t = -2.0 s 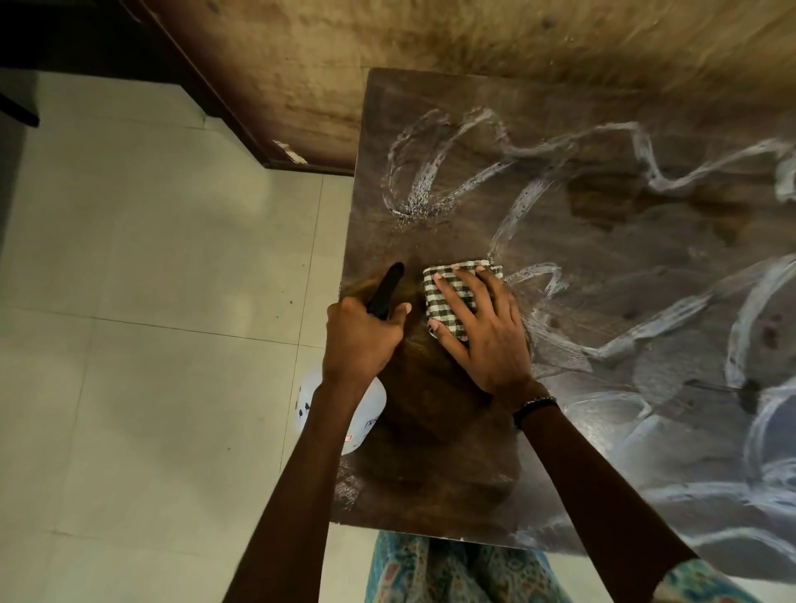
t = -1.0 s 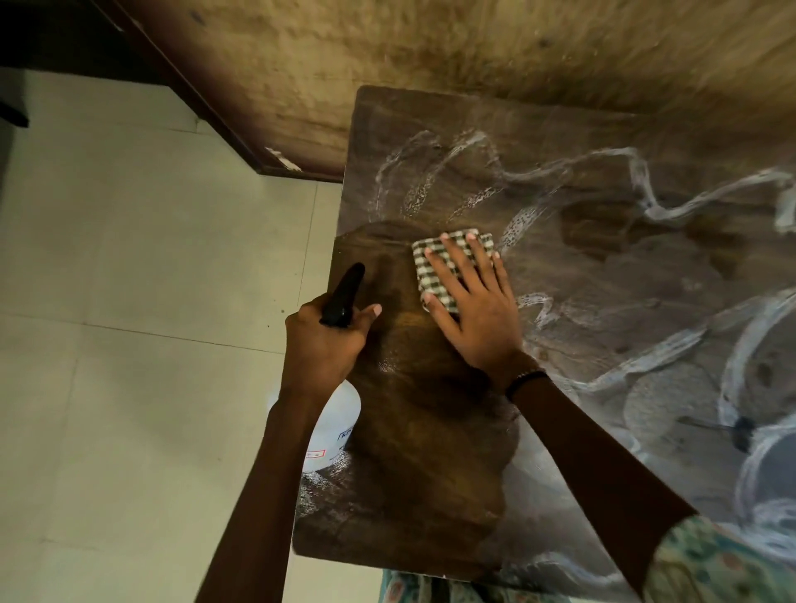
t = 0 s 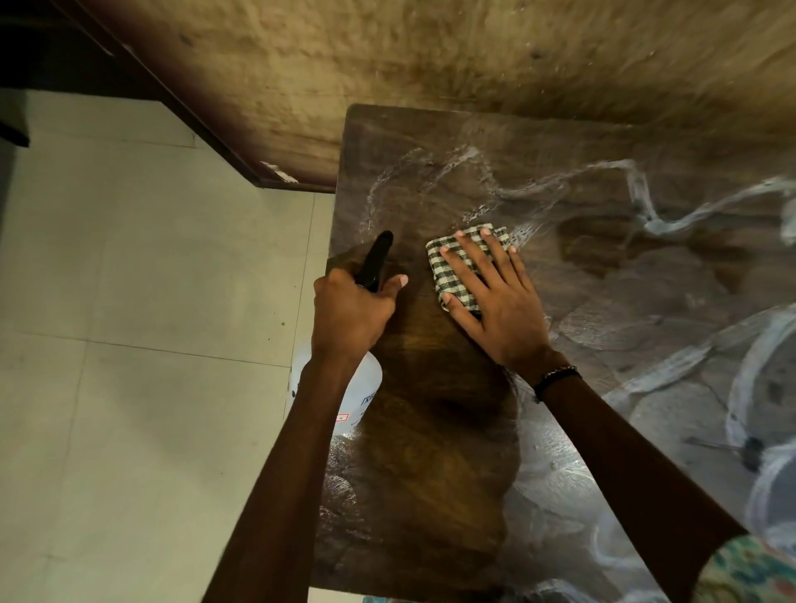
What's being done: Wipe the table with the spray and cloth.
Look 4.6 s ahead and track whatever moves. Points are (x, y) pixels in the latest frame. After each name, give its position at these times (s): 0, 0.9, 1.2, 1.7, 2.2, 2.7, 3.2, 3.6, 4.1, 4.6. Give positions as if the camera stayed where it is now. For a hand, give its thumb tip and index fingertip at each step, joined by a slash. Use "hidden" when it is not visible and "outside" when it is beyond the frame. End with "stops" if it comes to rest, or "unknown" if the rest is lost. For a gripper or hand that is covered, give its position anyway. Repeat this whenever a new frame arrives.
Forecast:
white spray bottle with black nozzle: (362, 375) (330, 366) (333, 346) (359, 302) (351, 297) (333, 314) (328, 344) (321, 377) (418, 383) (523, 339)
folded checkered cloth: (468, 265) (425, 267) (424, 195) (497, 224) (475, 155) (367, 187) (373, 173) (480, 207) (549, 251) (650, 221)
left hand: (408, 269)/(374, 273) (373, 262)/(352, 274) (375, 244)/(354, 250) (411, 195)/(376, 202) (405, 193)/(366, 197) (378, 210)/(355, 217) (377, 241)/(357, 255) (377, 278)/(356, 286) (487, 283)/(454, 292) (599, 237)/(555, 244)
right hand: (448, 289)/(451, 246) (416, 301)/(408, 259) (399, 222)/(405, 180) (476, 248)/(478, 204) (449, 177)/(458, 135) (365, 235)/(354, 200) (358, 206)/(352, 165) (457, 226)/(465, 184) (530, 277)/(530, 232) (627, 243)/(635, 199)

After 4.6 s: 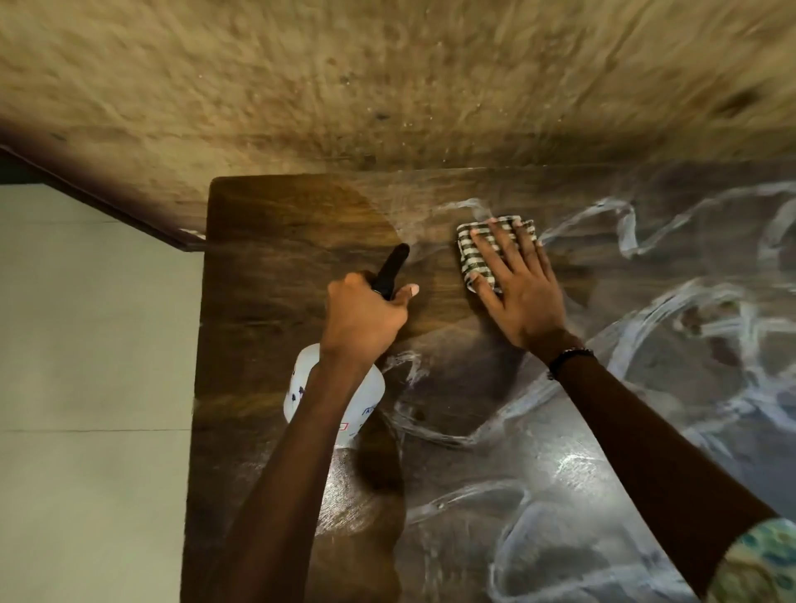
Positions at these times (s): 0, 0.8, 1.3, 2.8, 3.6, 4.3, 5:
white spray bottle with black nozzle: (367, 387) (345, 372) (344, 391) (437, 555) (414, 579) outside outside
folded checkered cloth: (495, 252) (367, 228) (387, 176) (521, 249) (405, 358) (454, 372) (464, 337)
left hand: (421, 279)/(391, 288) (394, 271)/(357, 281) (391, 292)/(373, 306) (460, 426)/(434, 428) (440, 449)/(423, 464) (424, 494)/(404, 490) (475, 543)/(444, 550)
right hand: (478, 275)/(480, 233) (363, 269)/(350, 234) (366, 198)/(365, 160) (503, 272)/(502, 231) (406, 400)/(385, 362) (448, 408)/(434, 362) (459, 368)/(443, 324)

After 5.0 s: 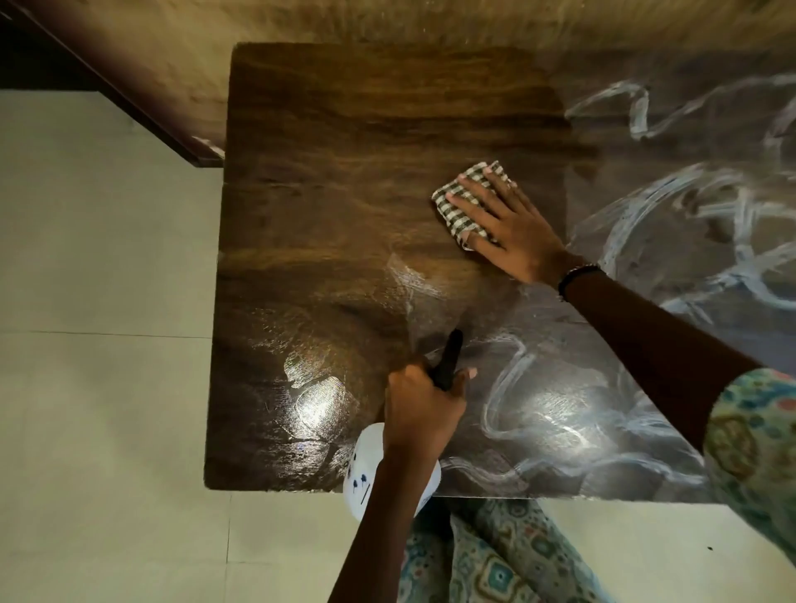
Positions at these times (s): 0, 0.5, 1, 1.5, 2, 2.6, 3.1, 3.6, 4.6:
white spray bottle with black nozzle: (427, 474) (403, 466) (397, 489) (416, 514) (461, 563) (448, 573) (431, 566) (445, 593) outside
folded checkered cloth: (475, 204) (447, 208) (508, 250) (469, 309) (461, 276) (493, 285) (417, 334) (485, 306) (460, 348)
left hand: (475, 364)/(446, 378) (436, 358)/(411, 374) (427, 378)/(403, 371) (458, 405)/(435, 420) (505, 446)/(482, 435) (475, 455)/(450, 467) (438, 440)/(430, 458) (449, 470)/(441, 483) (486, 532)/(469, 570)
right hand: (468, 233)/(455, 194) (433, 236)/(423, 197) (497, 278)/(485, 237) (466, 343)/(446, 302) (460, 308)/(437, 270) (487, 317)/(466, 276) (410, 375)/(387, 337) (469, 333)/(455, 291) (454, 379)/(431, 340)

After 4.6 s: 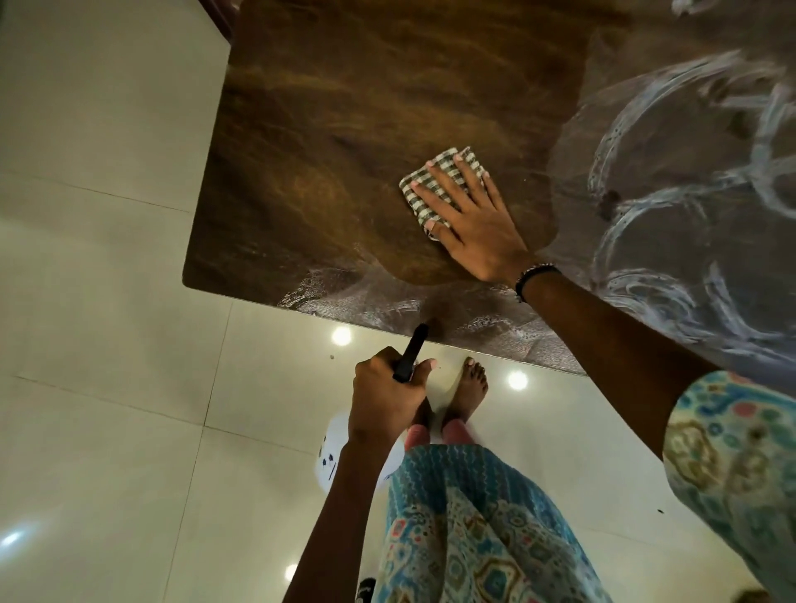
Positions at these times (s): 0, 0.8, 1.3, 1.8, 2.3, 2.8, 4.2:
white spray bottle with black nozzle: (389, 451) (329, 426) (288, 436) (323, 442) (391, 454) (472, 451) (489, 442)
folded checkered cloth: (444, 191) (415, 199) (374, 293) (395, 298) (433, 255) (519, 219) (540, 333)
left hand: (432, 361)/(407, 379) (355, 323)/(343, 328) (308, 325)/(302, 341) (361, 341)/(347, 356) (432, 358)/(410, 374) (557, 389)/(524, 399) (538, 346)/(517, 335)
right hand: (432, 220)/(418, 182) (403, 229)/(392, 192) (370, 324)/(351, 291) (388, 330)/(375, 294) (423, 291)/(408, 255) (515, 247)/(495, 213) (528, 368)/(515, 333)

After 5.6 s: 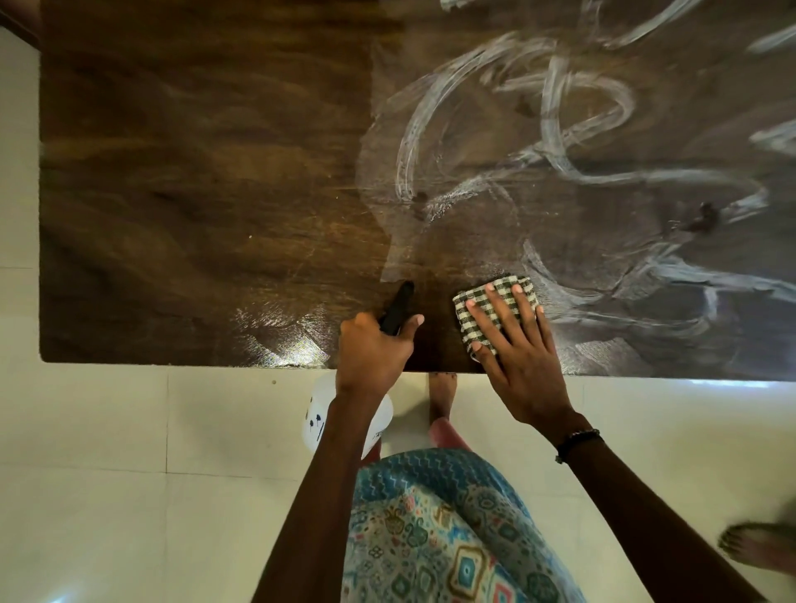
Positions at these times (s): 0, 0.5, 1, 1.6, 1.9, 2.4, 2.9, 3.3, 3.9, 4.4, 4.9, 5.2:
white spray bottle with black nozzle: (377, 412) (368, 388) (363, 367) (368, 330) (360, 326) (336, 303) (327, 278) (317, 263) (363, 233) (367, 209) (350, 186) (343, 166)
folded checkered cloth: (496, 317) (392, 262) (439, 228) (491, 217) (490, 216) (473, 175) (464, 204) (370, 157) (465, 139) (468, 137) (391, 71) (481, 105)
left hand: (431, 311)/(396, 328) (409, 293)/(391, 307) (404, 272)/(386, 288) (430, 230)/(396, 254) (420, 223)/(385, 251) (385, 208)/(365, 230) (379, 187)/(365, 204) (374, 176)/(354, 188) (424, 133)/(394, 149) (419, 111)/(388, 128) (397, 99)/(366, 97) (390, 79)/(363, 77)
right hand: (481, 342)/(477, 304) (381, 300)/(368, 266) (422, 264)/(415, 222) (472, 241)/(473, 201) (471, 241)/(472, 200) (450, 198)/(453, 159) (450, 236)/(442, 195) (358, 196)/(350, 160) (442, 168)/(445, 127) (449, 167)/(449, 124) (377, 111)/(367, 67) (465, 135)/(460, 99)

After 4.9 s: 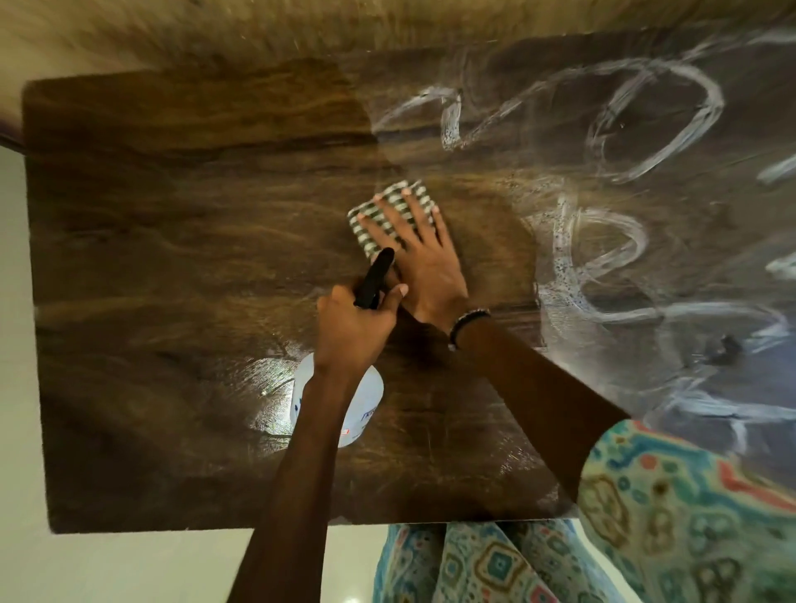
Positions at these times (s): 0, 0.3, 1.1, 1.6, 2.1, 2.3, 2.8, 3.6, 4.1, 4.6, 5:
white spray bottle with black nozzle: (366, 389) (359, 377) (398, 280) (376, 258) (356, 260) (350, 264) (352, 324) (489, 285) (559, 233) (572, 209) (550, 239)
folded checkered cloth: (393, 221) (488, 256) (506, 181) (496, 95) (381, 154) (493, 108) (462, 194) (490, 188) (480, 194) (659, 43) (576, 40)
left hand: (406, 283)/(377, 298) (399, 269)/(373, 284) (445, 164)/(410, 181) (418, 147)/(385, 162) (390, 156)/(358, 170) (388, 156)/(359, 174) (399, 218)/(380, 239) (544, 177)/(515, 190) (650, 120)/(583, 130) (620, 111)/(602, 111) (597, 141)/(571, 151)
right hand: (381, 260)/(367, 218) (473, 287)/(465, 246) (491, 209)/(487, 166) (470, 118)/(472, 79) (383, 193)/(363, 164) (474, 138)/(470, 98) (453, 227)/(441, 185) (482, 240)/(468, 220) (525, 227)/(515, 229) (637, 69)/(628, 32) (551, 69)/(555, 22)

